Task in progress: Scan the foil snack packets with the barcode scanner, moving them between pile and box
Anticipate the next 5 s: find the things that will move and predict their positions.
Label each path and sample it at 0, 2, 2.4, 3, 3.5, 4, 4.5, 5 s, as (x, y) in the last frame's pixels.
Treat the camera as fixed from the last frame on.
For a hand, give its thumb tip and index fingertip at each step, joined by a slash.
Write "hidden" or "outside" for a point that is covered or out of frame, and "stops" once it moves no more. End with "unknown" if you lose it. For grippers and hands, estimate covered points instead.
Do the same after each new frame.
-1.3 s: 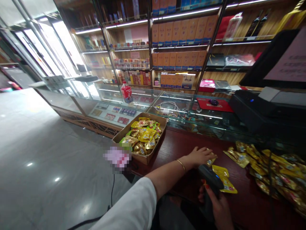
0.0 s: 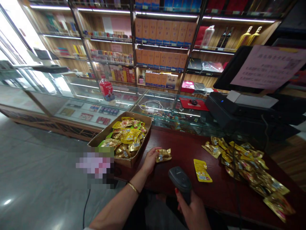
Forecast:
black handheld barcode scanner: (181, 181) (181, 175) (179, 176) (191, 170) (197, 169) (199, 169) (188, 174) (182, 183)
yellow foil snack packet: (202, 171) (164, 149) (165, 153) (131, 121) hidden hidden hidden hidden
gold foil snack packet: (212, 149) (212, 149) (212, 149) (212, 149) (212, 149) (195, 148) (163, 156) (163, 162)
left hand: (161, 151)/(162, 149) (165, 147)/(164, 148) (167, 149)/(165, 150) (136, 125)/(130, 120) (206, 144)/(210, 140) (190, 150)/(191, 144) (165, 157)/(161, 148) (162, 154)/(163, 151)
right hand: (178, 190)/(178, 197) (178, 181)/(177, 182) (176, 182)/(175, 185) (193, 173)/(184, 173) (198, 174)/(188, 172) (200, 175)/(190, 173) (185, 180)/(183, 185) (180, 192)/(177, 188)

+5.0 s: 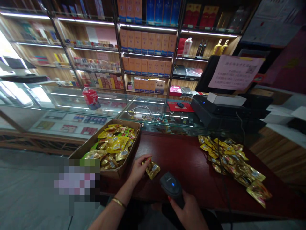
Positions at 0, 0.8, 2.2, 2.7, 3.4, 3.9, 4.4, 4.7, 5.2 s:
black handheld barcode scanner: (172, 188) (180, 175) (189, 179) (182, 177) (178, 176) (166, 188) (172, 182) (178, 178) (179, 176)
gold foil snack packet: (152, 169) (122, 131) hidden hidden hidden hidden hidden hidden hidden
gold foil snack packet: hidden hidden (175, 146) (172, 151) (154, 164) (153, 168) hidden hidden hidden
yellow foil snack packet: hidden hidden (183, 152) (178, 145) (178, 145) (178, 145) (178, 145) (178, 145) (165, 151)
yellow foil snack packet: hidden hidden (185, 163) (191, 174) stops
left hand: (151, 160)/(152, 157) (124, 136)/(121, 134) (181, 167)/(182, 156) (170, 154)/(169, 147) (151, 158)/(151, 160) (152, 159)/(153, 167) (121, 137)/(118, 132) (168, 146)/(172, 139) (166, 155)/(171, 152)
right hand: (170, 197)/(168, 193) (178, 182)/(173, 183) (187, 186)/(181, 184) (179, 185)/(175, 182) (175, 181)/(174, 181) (163, 197)/(162, 195) (171, 189)/(168, 191) (177, 184)/(172, 185) (177, 182)/(171, 182)

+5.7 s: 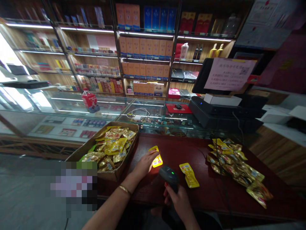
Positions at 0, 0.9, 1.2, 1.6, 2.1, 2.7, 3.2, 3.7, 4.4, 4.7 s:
yellow foil snack packet: (189, 175) (189, 175) (193, 177) (159, 149) (154, 150) (124, 129) hidden hidden hidden hidden
gold foil snack packet: hidden hidden hidden hidden hidden hidden hidden (184, 153) (163, 158) (159, 157)
left hand: (153, 160)/(159, 153) (162, 144)/(167, 137) (188, 179)/(197, 171) (163, 151)/(162, 149) (153, 151)/(154, 148) (123, 135)/(123, 131) (200, 159)/(211, 160) (172, 155)/(178, 153) (163, 160)/(159, 154) (155, 151)/(155, 152)

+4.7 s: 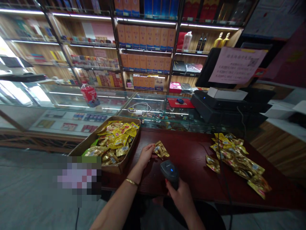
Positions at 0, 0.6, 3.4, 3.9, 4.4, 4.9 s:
black handheld barcode scanner: (170, 173) (171, 172) (172, 173) (173, 170) (173, 170) (185, 165)
gold foil snack packet: (161, 151) (161, 154) (160, 146) (155, 145) (156, 147) (124, 119)
left hand: (157, 145)/(157, 146) (158, 148)/(159, 148) (156, 145)/(157, 148) (158, 150)/(155, 142) (156, 143)/(158, 142) (121, 118)/(122, 121)
right hand: (167, 179)/(166, 183) (169, 177)/(168, 178) (169, 180)/(169, 184) (169, 175)/(169, 182) (168, 174)/(169, 182) (185, 168)/(179, 167)

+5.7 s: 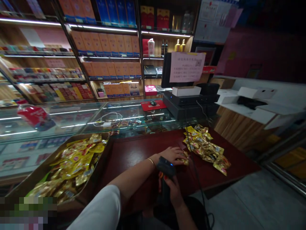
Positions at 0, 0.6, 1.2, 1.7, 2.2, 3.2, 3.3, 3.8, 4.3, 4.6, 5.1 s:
black handheld barcode scanner: (166, 170) (154, 172) (143, 177) (143, 181) (145, 181) (145, 180) (143, 179) (146, 180) (155, 175) (160, 173) (175, 170)
gold foil snack packet: (185, 158) (126, 169) (128, 166) (129, 166) (129, 166) (131, 166) (130, 167) (131, 169) (116, 165) (73, 150) hidden
left hand: (183, 165)/(188, 162) (129, 170)/(120, 155) (131, 171)/(123, 155) (131, 172)/(123, 155) unknown
right hand: (164, 176)/(161, 176) (151, 177)/(151, 180) (139, 186)/(142, 196) (138, 190)/(141, 197) (139, 193)/(143, 195) (138, 189)/(143, 193) (138, 189)/(143, 191) (141, 190)/(145, 188) (150, 183)/(152, 183) (157, 180)/(155, 181) (175, 176)/(169, 177)

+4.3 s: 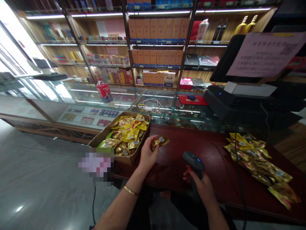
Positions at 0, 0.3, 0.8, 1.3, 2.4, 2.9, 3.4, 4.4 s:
black handheld barcode scanner: (194, 164) (199, 164) (215, 168) hidden (219, 173) (204, 172) (185, 181) (193, 172)
gold foil snack packet: (161, 142) (131, 119) hidden hidden hidden hidden hidden hidden
yellow foil snack packet: hidden hidden hidden hidden (186, 146) (169, 154) (164, 153) (136, 124)
left hand: (158, 145)/(157, 136) (134, 118)/(131, 112) (223, 159)/(230, 141) (231, 159)/(243, 150) (180, 149)/(184, 142) (168, 154)/(161, 145) (164, 153)/(160, 141) (141, 127)/(139, 121)
right hand: (189, 168)/(187, 169) (197, 169)/(191, 168) (216, 174)/(205, 171) unknown

